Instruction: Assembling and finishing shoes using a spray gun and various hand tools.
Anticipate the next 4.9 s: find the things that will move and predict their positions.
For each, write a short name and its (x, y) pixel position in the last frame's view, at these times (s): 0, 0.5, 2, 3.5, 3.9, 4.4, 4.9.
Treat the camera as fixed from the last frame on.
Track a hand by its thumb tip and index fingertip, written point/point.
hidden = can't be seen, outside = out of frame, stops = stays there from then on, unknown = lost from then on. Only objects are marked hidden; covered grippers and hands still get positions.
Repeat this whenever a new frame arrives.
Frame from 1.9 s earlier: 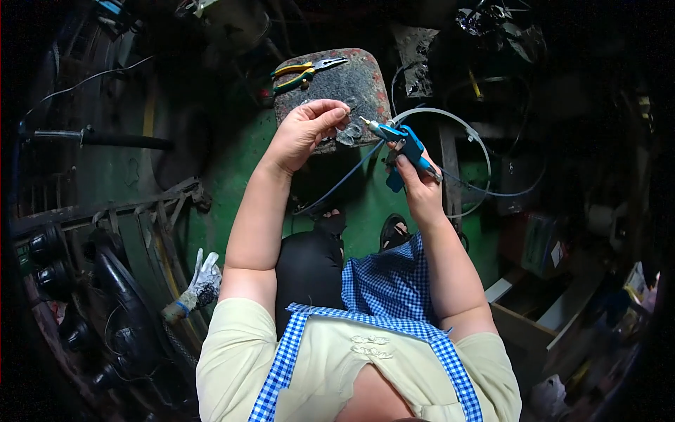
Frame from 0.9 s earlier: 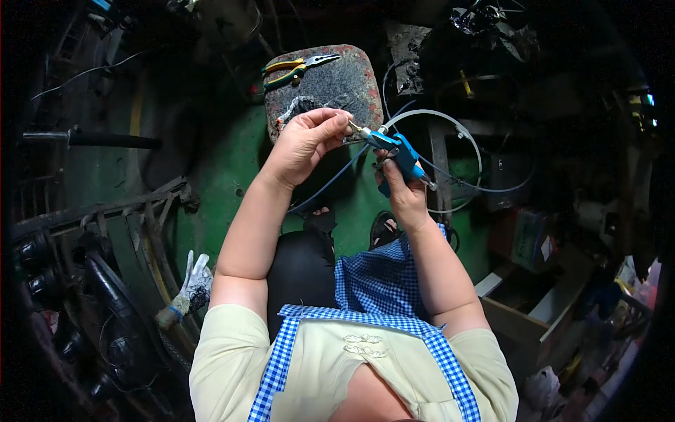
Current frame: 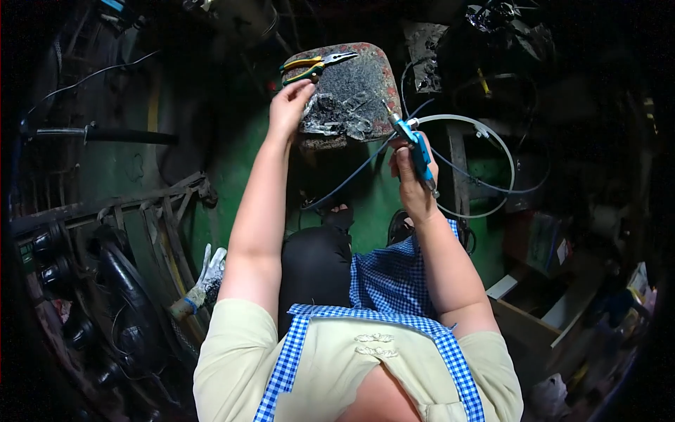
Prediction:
blue spray gun: (415, 146) (402, 144) (386, 167) (381, 155) (375, 161) (373, 164) (374, 174)
translucent white hose: (496, 135) (501, 143) (496, 139) (511, 151) (513, 157) (513, 155) (517, 152)
brass nozzle cap: hidden hidden (349, 120) (337, 124) (340, 133) (338, 132) (357, 130)
left hand: (312, 85)/(312, 81) (326, 78)/(323, 74) (336, 117)/(346, 114) (324, 115)/(338, 126) (322, 117)/(345, 133) (321, 120)/(338, 125) (345, 125)/(352, 118)
right hand: (394, 150)/(392, 147) (387, 147)/(391, 143) (366, 173)/(372, 162) (369, 165)/(372, 156) (364, 175)/(368, 161) (362, 174)/(371, 161) (368, 175)/(374, 164)

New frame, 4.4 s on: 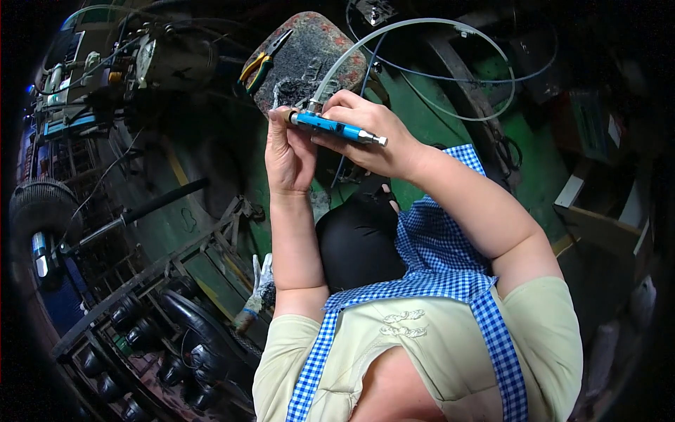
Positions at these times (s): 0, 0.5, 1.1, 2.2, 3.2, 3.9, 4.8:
blue spray gun: (329, 127) (332, 136) (345, 119) (337, 131) (336, 121) (335, 94) (328, 77)
translucent white hose: (480, 34) (469, 25) (417, 74) (413, 90) (377, 85) (379, 55) (369, 50)
left hand: (266, 115)/(284, 110) (276, 111)/(283, 99) (270, 125)/(273, 98) (270, 126)/(291, 121) (287, 113)/(306, 109) (291, 98)/(309, 88) (293, 88)/(307, 76)
right hand: (323, 143)/(325, 126) (329, 140)/(326, 128) (331, 133)/(317, 135) (329, 136)/(317, 157) (347, 104)/(344, 148) (339, 94)/(349, 119) (318, 81)/(341, 105)

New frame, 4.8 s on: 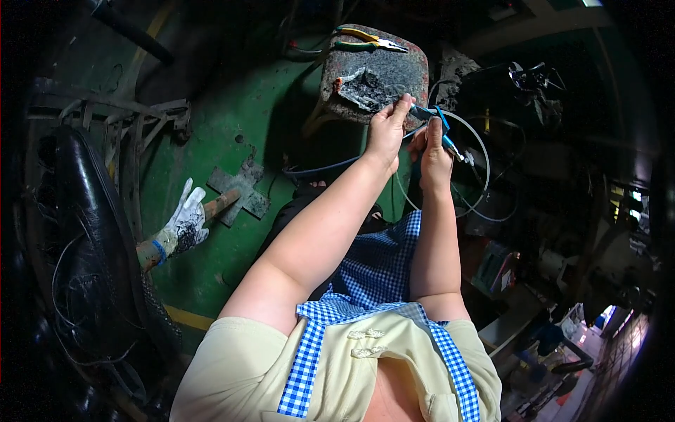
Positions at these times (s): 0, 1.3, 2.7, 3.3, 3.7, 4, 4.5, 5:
blue spray gun: (435, 121) (441, 130) (431, 125) (438, 130) (427, 126) (460, 106) (521, 110) (503, 101)
translucent white hose: (481, 146) (474, 173) (497, 152) (500, 169) (515, 172) (535, 180) (567, 173) (606, 176)
brass nozzle cap: hidden (417, 105) hidden hidden hidden hidden (539, 70) (503, 59)
left hand: (405, 96)/(415, 100) (423, 102)/(427, 108) (406, 96)/(415, 108) (418, 97)/(424, 107) (413, 79)/(420, 91) (470, 63)/(470, 77) (541, 61)/(537, 75) (510, 45)/(509, 61)
right hand: (435, 119)/(417, 141) (461, 126)/(421, 137) (425, 124)/(413, 132) (435, 124)/(415, 135) (417, 150)/(442, 127) (527, 190)/(548, 186) (560, 199)/(566, 190) (603, 197)/(611, 187)

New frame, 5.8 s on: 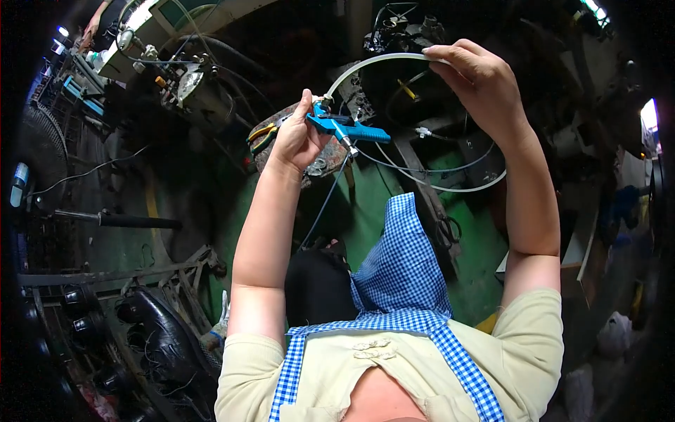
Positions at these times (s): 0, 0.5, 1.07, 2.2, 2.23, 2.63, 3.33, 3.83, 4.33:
blue spray gun: (337, 128) (320, 150) (290, 138) (325, 147) (325, 148) (329, 165) (324, 173) (327, 167) (313, 158)
translucent white hose: (422, 57) (397, 70) (391, 94) (348, 124) (348, 124) (349, 140) (342, 147) (339, 143) (409, 114)
brass nozzle cap: hidden hidden hidden (309, 118) (309, 119) (315, 136) (313, 140) (313, 137) (291, 138)
left hand: (304, 93)/(321, 101) (294, 120)/(310, 128) (263, 110)/(277, 117) (312, 124)/(312, 116) (316, 126)/(315, 118) (323, 145)/(319, 134) (319, 149)/(319, 141) (317, 144)/(319, 140) (289, 140)/(298, 139)
right hand: (436, 65)/(427, 55) (402, 74)/(394, 62) (409, 107)/(406, 96) (359, 127)/(356, 120) (362, 128)/(360, 121) (360, 144)/(357, 135) (352, 146)/(349, 142) (346, 144)/(347, 141) (342, 162)/(337, 144)

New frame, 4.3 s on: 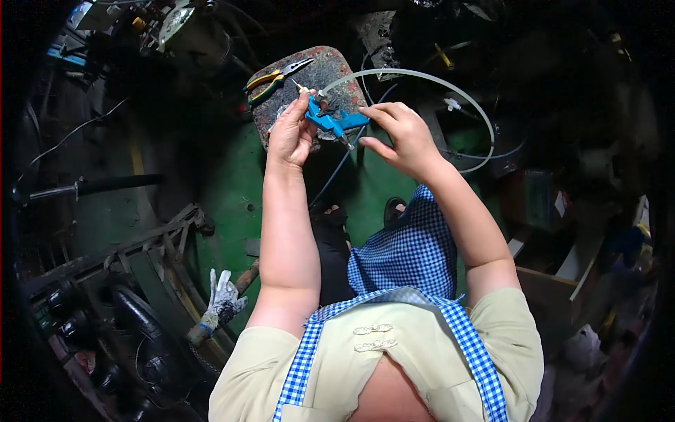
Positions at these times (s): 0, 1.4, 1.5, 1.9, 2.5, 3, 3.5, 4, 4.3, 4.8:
blue spray gun: (330, 120) (340, 77) (338, 76) (333, 84) (342, 84) (339, 73) (383, 59) (373, 63) (345, 95) (334, 65)
translucent white hose: (459, 91) (443, 65) (446, 62) (440, 69) (446, 58) (437, 58) (452, 73) (475, 67) (477, 103) (478, 113)
brass nozzle cap: (304, 92) hidden hidden hidden hidden hidden hidden hidden (338, 66) (330, 8)
left hand: (301, 94)/(312, 94) (273, 90)/(276, 88) (274, 90)/(278, 87) (304, 88)/(302, 86) (260, 136)/(260, 135) (259, 139)/(256, 133) (343, 172)/(328, 139) (342, 113)/(341, 105) (354, 103)/(353, 94) (345, 72)/(342, 52)
right hand: (369, 133)/(367, 111) (369, 84)/(357, 72) (367, 84)/(357, 73) (361, 91)/(353, 79) (367, 97)/(357, 84) (360, 82)/(354, 72) (401, 68)/(399, 62) (395, 83)/(393, 70) (383, 116)/(376, 101) (485, 161)/(511, 134)

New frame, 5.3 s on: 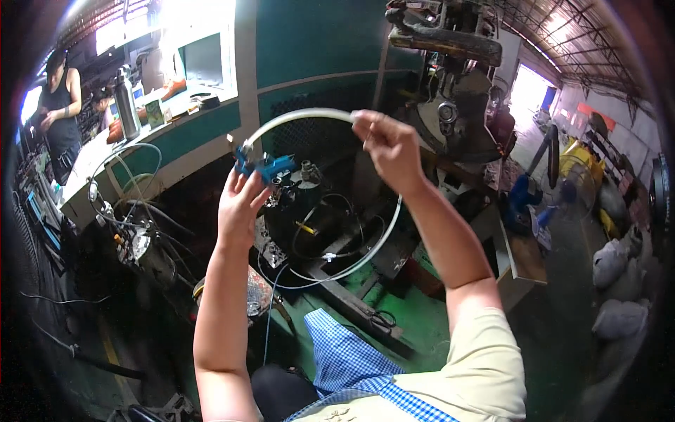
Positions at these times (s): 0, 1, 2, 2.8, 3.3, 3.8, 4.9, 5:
blue spray gun: (258, 167) (404, 16) (375, 31) (389, 32) (389, 32) (389, 32) hidden hidden
translucent white hose: (348, 116) (475, 134) (443, 117) (419, 160) (416, 184) (337, 279) stops
brass nozzle cap: (232, 140) hidden (363, 1) hidden hidden hidden hidden hidden
left hand: (256, 172)/(253, 159) (412, 22)/(388, 6) (376, 45)/(361, 36) (292, 128)/(280, 115) (229, 196)/(220, 185) (183, 267)/(192, 265) (284, 402)/(279, 402) (282, 399)/(275, 399)
right hand: (356, 130)/(353, 115) (481, 57)/(484, 61) (435, 46)/(432, 50) (417, 53)/(420, 52) (424, 59)/(434, 54) (352, 195)/(356, 182) (292, 315)/(294, 310) (292, 318)/(292, 312)

